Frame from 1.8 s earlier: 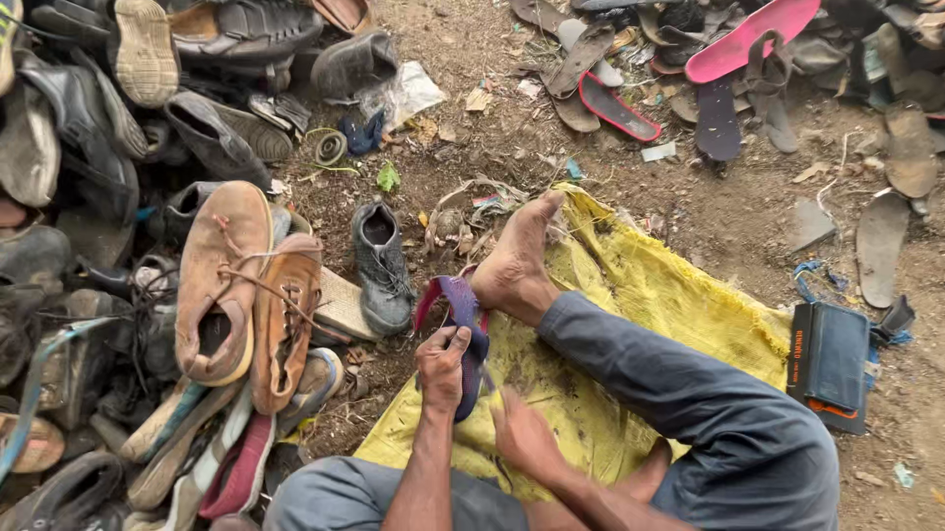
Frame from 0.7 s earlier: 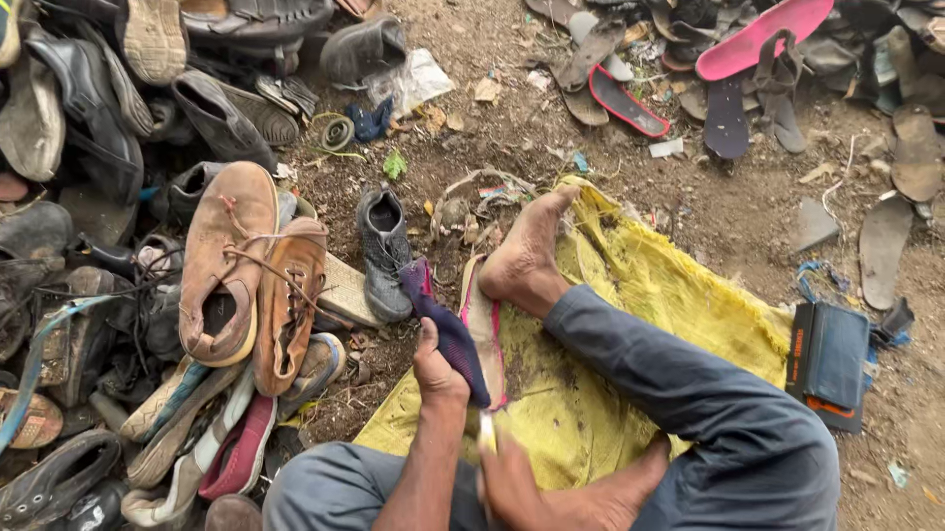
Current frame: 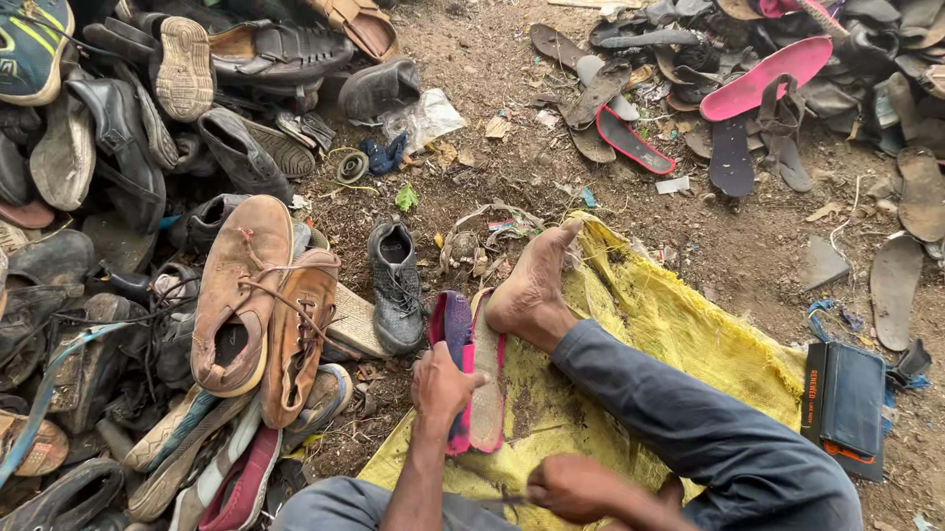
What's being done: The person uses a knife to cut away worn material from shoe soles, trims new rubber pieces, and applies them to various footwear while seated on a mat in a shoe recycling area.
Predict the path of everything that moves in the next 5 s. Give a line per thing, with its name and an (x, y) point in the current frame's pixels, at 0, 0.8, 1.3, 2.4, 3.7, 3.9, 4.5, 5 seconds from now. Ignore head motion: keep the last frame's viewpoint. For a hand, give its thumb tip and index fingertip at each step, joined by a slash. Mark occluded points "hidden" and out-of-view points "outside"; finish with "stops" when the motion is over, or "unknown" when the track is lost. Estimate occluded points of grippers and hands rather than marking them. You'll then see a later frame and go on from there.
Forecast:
yellow-handled knife: (509, 500) (483, 383) (466, 425) (511, 392) (474, 381) (505, 422) (519, 433) outside
purple and pink shoe upper: (452, 354) (450, 352) (406, 382) (406, 392) (414, 401) (427, 441) (485, 465) (829, 16)
left hand: (479, 374)/(444, 347) (443, 347)/(439, 361) (392, 383)/(386, 392) (417, 381)/(352, 373) (472, 403)/(467, 406) (481, 419)/(470, 423) (473, 457)/(472, 459) (501, 396)/(499, 405)
right hand: (526, 476)/(536, 480) (475, 354)/(480, 359) (486, 413)/(494, 417) (529, 412)/(529, 408) (486, 395)/(482, 392) (529, 442)/(509, 414) (535, 477)/(528, 449) (808, 85)/(829, 70)

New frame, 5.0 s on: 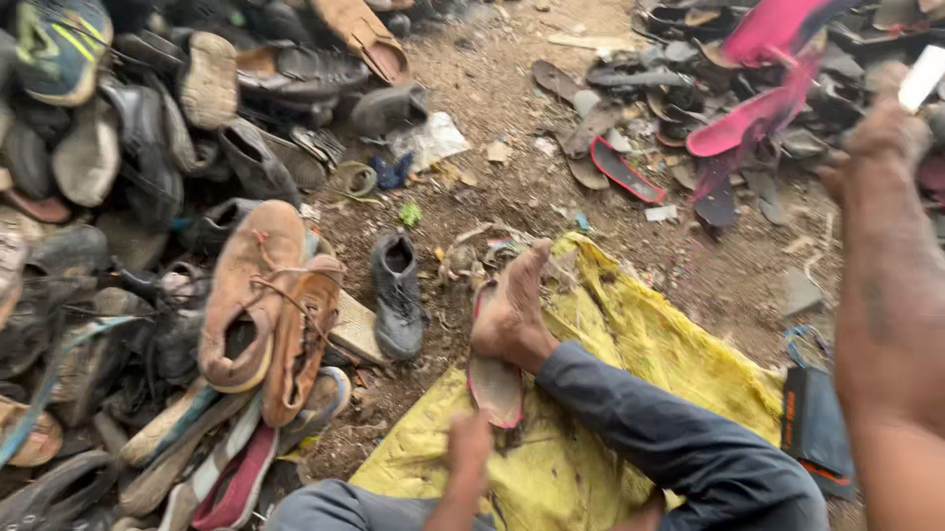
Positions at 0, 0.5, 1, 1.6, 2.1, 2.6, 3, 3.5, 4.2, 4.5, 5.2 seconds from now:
yellow-handled knife: (923, 81) (534, 423) (574, 405) (696, 44) (557, 414) (523, 428) (517, 429) (517, 411) (472, 386) (481, 407) (467, 396)
beige sole with pink edge: (495, 361) (468, 365) (493, 496) outside hidden hidden hidden hidden hidden hidden hidden
gray lace-up shoe: (396, 295) (396, 295) (396, 295) (396, 295) (432, 366) (449, 384) (440, 379) (456, 365) (453, 355) stops
left hand: (485, 407)/(482, 417) (462, 419)/(469, 420) (412, 503)/(421, 505) (377, 305)/(390, 277) (442, 373)/(422, 374) (469, 397)/(465, 396) (454, 403)/(449, 416) (459, 403)/(460, 403) (452, 384)/(450, 394) (446, 374)/(449, 387) (448, 378)/(447, 387)
right hand: (756, 111)/(774, 98) (548, 448)/(557, 445) (564, 434)/(561, 437) (639, 77)/(631, 85) (568, 433)/(555, 458) (540, 453)/(531, 473) (532, 455)/(527, 459) (535, 435)/(540, 433) (494, 420)/(497, 415) (500, 438)/(504, 437) (472, 402)/(476, 419)

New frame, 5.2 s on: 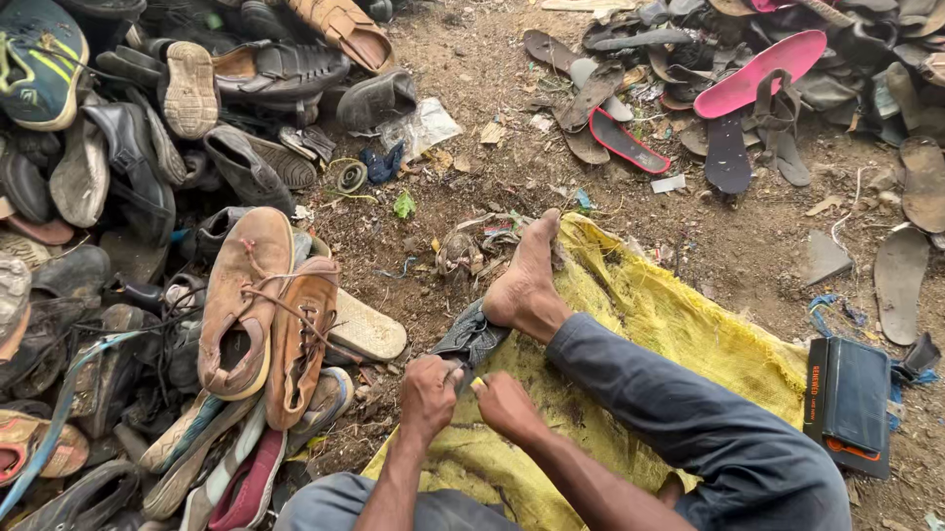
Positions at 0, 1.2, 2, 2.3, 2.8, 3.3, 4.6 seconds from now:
yellow-handled knife: (475, 383) (471, 429) (574, 448) (574, 438) (560, 457) (556, 436) (549, 419)
gray lace-up shoe: (467, 342) (471, 355) (524, 361) (536, 362) (540, 367) (549, 370) (556, 381)
left hand: (456, 367)/(455, 375) (466, 369)/(466, 369) (551, 401)/(544, 405) (562, 396)/(551, 390) (564, 389)/(553, 386) (560, 379)/(555, 372) (423, 357)/(449, 381)
right hand: (480, 389)/(485, 405) (492, 248)/(490, 256) (529, 217)/(522, 256) (508, 231)/(523, 248) (563, 210)/(540, 233) (562, 225)/(547, 242) (568, 213)/(550, 237)

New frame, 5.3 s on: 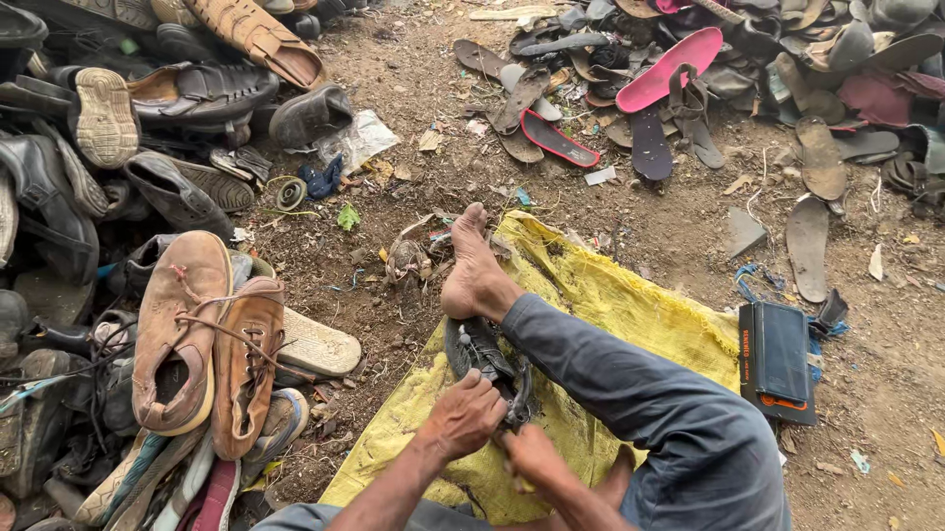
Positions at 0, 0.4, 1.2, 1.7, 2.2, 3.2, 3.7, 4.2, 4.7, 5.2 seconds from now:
yellow-handled knife: (511, 435) (488, 381) (482, 365) (477, 390) (470, 408) (472, 431) (486, 417) (460, 350) (427, 339) (418, 340)
gray lace-up shoe: (490, 369) (453, 398) (422, 381) (420, 377) (422, 377) (441, 375) (452, 395) (443, 395) (446, 407) (441, 412)
left hand: (497, 407)/(492, 409) (483, 390)/(471, 390) (460, 351)/(462, 346) (455, 341)/(454, 347) (438, 340)/(432, 346) (458, 404)/(446, 386) (470, 385)/(466, 396) (466, 420)/(460, 421) (488, 418)/(468, 421) (467, 432)/(456, 425)
right hand: (475, 195)/(486, 234) (483, 391)/(479, 386) (485, 369)/(487, 370) (482, 403)/(493, 403) (460, 378)/(476, 374) (432, 216)/(466, 226) (486, 423)/(483, 430) (465, 368)/(473, 355) (425, 364)/(440, 344) (425, 367)/(438, 369)

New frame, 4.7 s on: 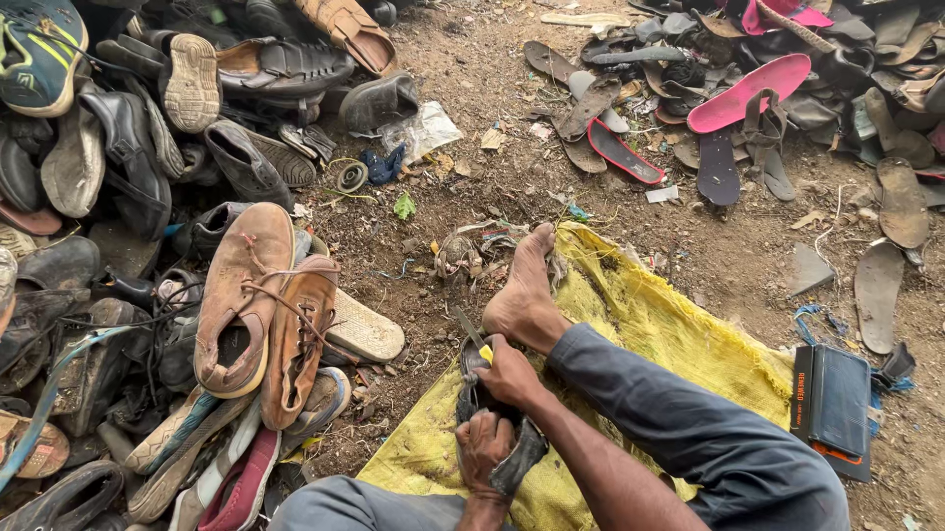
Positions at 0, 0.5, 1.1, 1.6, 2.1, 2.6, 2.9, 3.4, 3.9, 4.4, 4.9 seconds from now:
yellow-handled knife: (478, 342) (470, 343) (503, 336) (693, 101) (567, 420) (551, 407) (527, 400) (516, 397) (511, 429) (507, 443) (496, 502)
gray lace-up shoe: (492, 413) (487, 417) (489, 398) (489, 387) (485, 386) (479, 385) (472, 409) (476, 402) (480, 402) (487, 405) (486, 408)
dark insole with cream underside: (472, 376) (469, 387) (484, 364) (644, 34) (614, 89) stops
left hand: (531, 430)/(510, 430) (508, 441)/(497, 432) (498, 404)/(443, 371) (512, 405)/(478, 361) (499, 401)/(484, 381) (503, 373)/(489, 376) (507, 382)/(492, 389) (503, 371)/(487, 388) (500, 366)/(494, 384) (480, 358)/(492, 359) (453, 362)/(470, 360)
right hand: (474, 366)/(490, 349) (475, 370)/(486, 374) (493, 360)/(495, 362) (654, 125)/(656, 122) (562, 443)/(569, 428) (559, 422)/(553, 430) (534, 412)/(539, 411) (516, 396)/(524, 406) (511, 433)/(520, 447) (503, 336)/(495, 348) (518, 273)/(494, 279)

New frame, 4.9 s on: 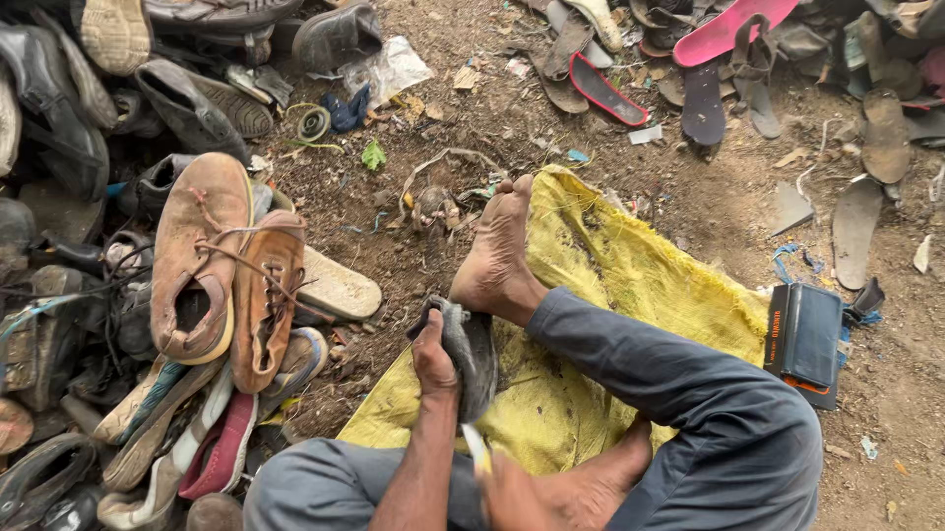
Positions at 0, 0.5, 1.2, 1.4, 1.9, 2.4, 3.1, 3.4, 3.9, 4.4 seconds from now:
yellow-handled knife: (478, 450) (468, 481) (544, 426) (473, 337) (474, 357) (467, 376) (469, 335) (482, 357) (489, 351) (457, 308)
gray lace-up shoe: (467, 358) (464, 360) (448, 364) (446, 370) (452, 364) (444, 366) (443, 368) (447, 369) (459, 332) (455, 322)
left hand: (432, 313)/(449, 311) (397, 306)/(422, 305) (449, 356)/(410, 316) (458, 353)/(422, 330) (445, 320)/(433, 332) (438, 328)/(426, 345) (417, 329)/(388, 330) (440, 378)/(421, 372) (468, 334)/(454, 344) (465, 333)/(453, 347)
right hand: (497, 219)/(472, 227) (531, 182)/(495, 181) (506, 258)/(496, 262) (490, 352)/(488, 352) (485, 376)/(490, 378) (472, 387)/(479, 391) (480, 351)/(489, 360) (496, 376)/(500, 380) (505, 374)/(506, 372) (479, 322)/(483, 321)

